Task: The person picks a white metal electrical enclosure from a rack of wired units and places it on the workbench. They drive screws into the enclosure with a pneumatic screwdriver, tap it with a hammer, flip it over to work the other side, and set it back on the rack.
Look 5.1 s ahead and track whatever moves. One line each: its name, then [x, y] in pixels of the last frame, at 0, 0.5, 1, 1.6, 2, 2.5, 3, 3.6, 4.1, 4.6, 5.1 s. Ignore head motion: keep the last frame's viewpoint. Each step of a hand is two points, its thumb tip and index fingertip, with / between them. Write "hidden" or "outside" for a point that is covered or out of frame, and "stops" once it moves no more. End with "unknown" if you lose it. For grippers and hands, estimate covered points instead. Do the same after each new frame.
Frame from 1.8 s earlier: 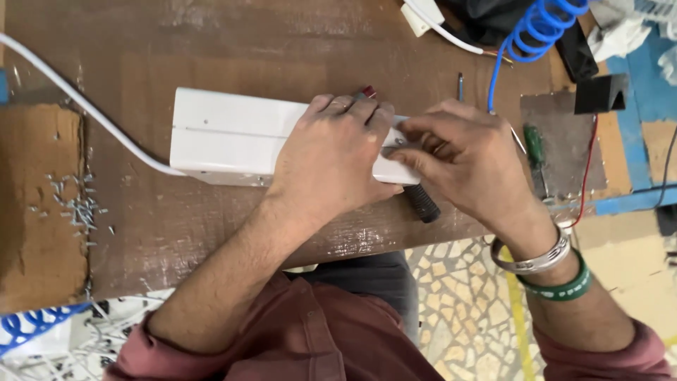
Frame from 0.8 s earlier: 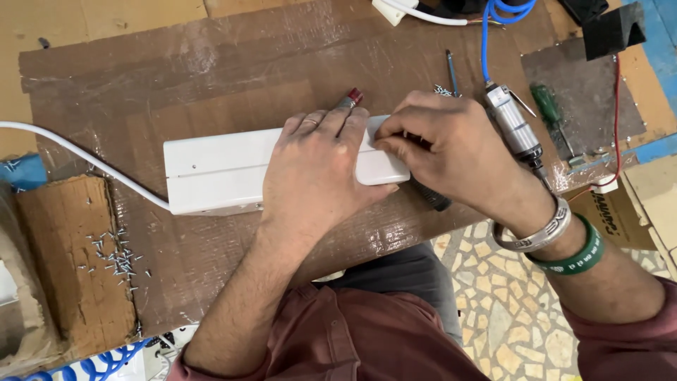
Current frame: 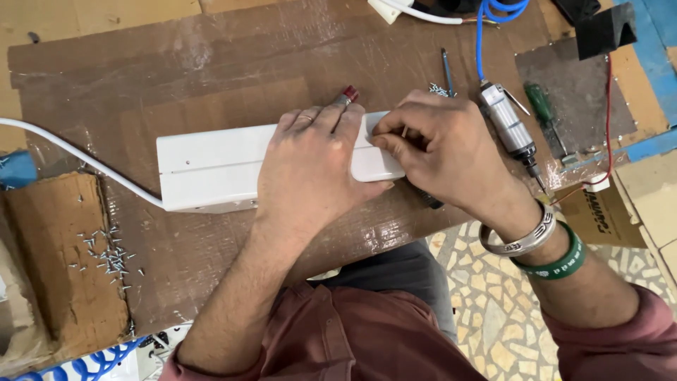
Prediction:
white metal electrical enclosure: [280, 164] [279, 167] [273, 164] [272, 165] [271, 165] [271, 169] [271, 169] [273, 169] [250, 172] stops
silver pneumatic screwdriver: [508, 124] [506, 121] [614, 78] [525, 11] [504, 20] [482, 38] [458, 53] [461, 48] outside [648, 149] [629, 145]
small silver screw: [370, 138] [371, 139] [371, 139] [371, 139] [371, 139] [372, 141] hidden hidden [354, 145] stops
left hand: [377, 188]/[351, 108] [383, 192]/[345, 108] [381, 193]/[345, 109] [376, 170]/[364, 135] [369, 158]/[364, 138] [359, 152]/[365, 146] [356, 148]/[368, 144] [356, 143]/[365, 141] [449, 212]/[453, 197] [405, 146]/[400, 146] [439, 191]/[437, 182]
right hand: [387, 143]/[383, 134] [481, 131]/[533, 96] [624, 66]/[573, 52] [471, 25]/outside [440, 51]/[440, 0] [389, 87]/[406, 34] [363, 102]/[388, 50] [367, 99]/[393, 31] [674, 93]/[642, 77] [586, 152]/[590, 132] [579, 158]/[570, 140]

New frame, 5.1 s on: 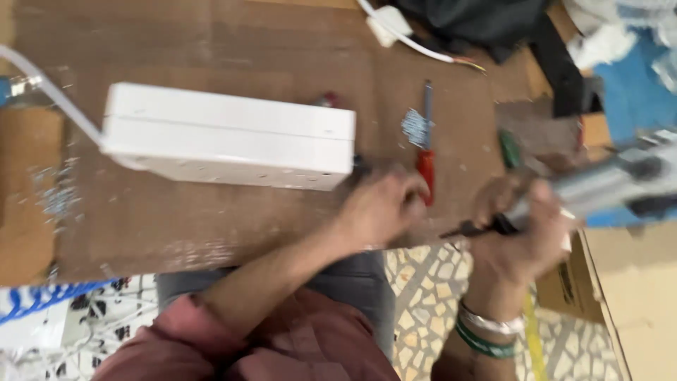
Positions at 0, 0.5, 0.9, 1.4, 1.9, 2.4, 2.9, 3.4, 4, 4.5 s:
white metal electrical enclosure: [228, 135] [228, 135] [228, 135] [228, 135] [228, 135] [228, 135] [235, 119] [237, 125] [250, 132] [260, 138]
silver pneumatic screwdriver: [587, 188] [404, 152] [246, 94] [200, 70] [139, 22] outside outside outside outside outside
small silver screw: hidden hidden [237, 205] [219, 193] [182, 153] [143, 96] [133, 95] [145, 102] stops
left hand: [416, 206]/[418, 197] [281, 236]/[294, 228] [228, 217]/[236, 203] [209, 202]/[219, 190] [181, 162]/[165, 125] [142, 94]/[156, 72] [129, 79]/[153, 85] [133, 81]/[161, 88] [177, 116]/[173, 104] [186, 117]/[181, 107]
right hand: [544, 195]/[543, 179] [392, 150]/[386, 92] [210, 107]/[222, 71] [166, 86]/[191, 50] [120, 8]/[133, 15] outside outside outside [137, 11]/[156, 8] [134, 26]/[152, 28]

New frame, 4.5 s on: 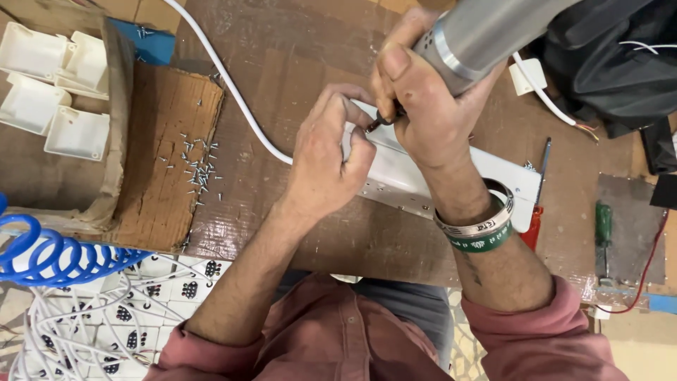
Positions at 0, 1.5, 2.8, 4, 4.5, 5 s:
white metal electrical enclosure: [423, 174] [424, 179] [413, 226] [408, 177] [400, 178] [401, 178]
silver pneumatic screwdriver: [481, 37] [470, 49] [605, 237] [581, 257] stops
red-faced hammer with black grip: [480, 213] [480, 213] [480, 213] [480, 213] [480, 213] [481, 200]
left hand: [358, 135]/[360, 125] [347, 130]/[354, 109] [337, 189]/[326, 180] [373, 209]/[312, 115] [485, 249]/[467, 157] [487, 241]/[464, 154]
right hand: [395, 54]/[405, 58] [385, 65]/[404, 27] [580, 243]/[626, 240] [536, 241]/[518, 174] [549, 202]/[507, 178] [475, 222]/[487, 201]

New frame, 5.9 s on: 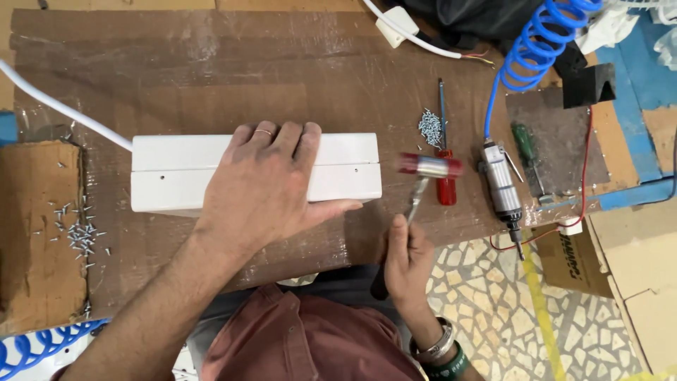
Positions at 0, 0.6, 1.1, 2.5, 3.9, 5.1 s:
white metal electrical enclosure: [256, 173] [260, 171] [259, 164] [242, 176] [250, 173] [222, 183]
red-faced hammer with black grip: [410, 212] [385, 240] [384, 240] [319, 279] [385, 193] [370, 218]
left hand: [353, 208]/[304, 131] [344, 209]/[309, 128] [344, 204]/[306, 127] [155, 152]/[169, 130] [318, 151]/[280, 144] [53, 148]/[100, 126]
right hand: [400, 223]/[387, 240] [378, 269]/[371, 286] [382, 261]/[369, 287] [317, 292]/[310, 297] [381, 204]/[389, 189] [369, 209]/[388, 198]

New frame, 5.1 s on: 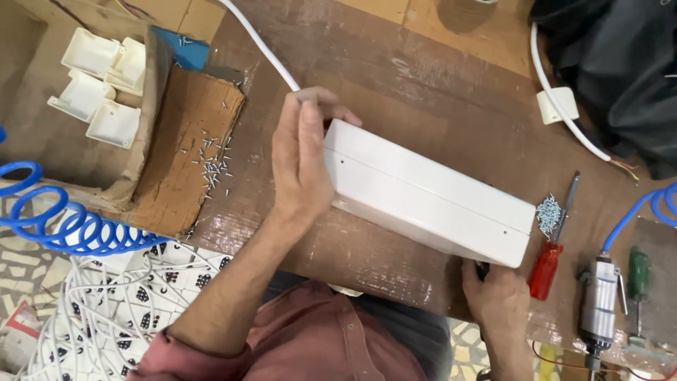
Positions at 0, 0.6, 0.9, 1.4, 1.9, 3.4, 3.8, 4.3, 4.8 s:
silver pneumatic screwdriver: [600, 307] [600, 307] [600, 307] [600, 307] outside [666, 298] [655, 295] [615, 223] [509, 27]
red-faced hammer with black grip: [482, 270] [518, 261] [518, 261] [518, 261] [518, 261] hidden hidden hidden hidden
small silver screw: hidden hidden hidden [496, 310] [485, 312] [431, 268] [427, 263] [403, 246] [360, 151]
left hand: [310, 109]/[335, 101] [320, 127]/[318, 120] [421, 291]/[418, 283] [495, 316]/[504, 308] [473, 310]/[480, 301] [421, 271]/[432, 263] [416, 265]/[429, 258] [393, 251]/[382, 206] [348, 154]/[336, 105]
right hand: [466, 257]/[488, 255] [538, 220]/[546, 218] [549, 235]/[554, 231] [506, 307]/[515, 304] outside/[657, 303] [621, 277]/[597, 243] [613, 273]/[590, 234] [562, 204]/[546, 168] [423, 39]/[446, 13]

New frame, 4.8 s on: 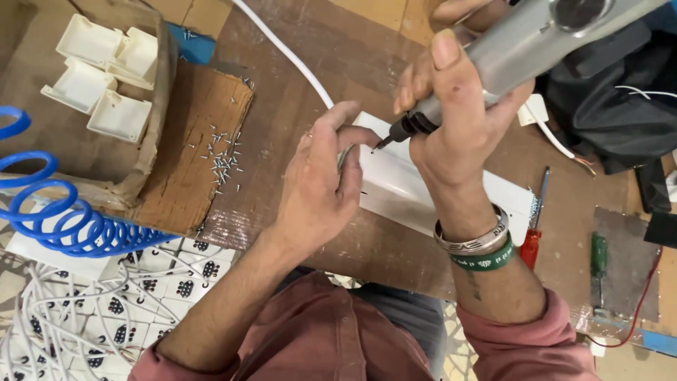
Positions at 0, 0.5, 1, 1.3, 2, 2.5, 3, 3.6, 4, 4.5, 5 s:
silver pneumatic screwdriver: [524, 48] [495, 59] [488, 51] [482, 56] [486, 74] [546, 93] [524, 101] [540, 93] [535, 90] [521, 97] [521, 93]
left hand: [351, 155]/[347, 105] [358, 132]/[360, 94] [353, 104]/[364, 105] [353, 104]/[363, 104] [348, 105]/[360, 107] [351, 103]/[361, 107] [348, 104]/[360, 109] [350, 103]/[361, 107] [347, 103]/[360, 109] stops
right hand: [446, 49]/[463, 28] [409, 70]/[440, 36] [397, 77]/[424, 30] [389, 81]/[411, 36] [389, 93]/[413, 48] [432, 98]/[467, 69] [411, 99]/[452, 63] [423, 100]/[457, 86] [418, 98]/[457, 79] [413, 100]/[450, 71] [411, 95]/[446, 68]

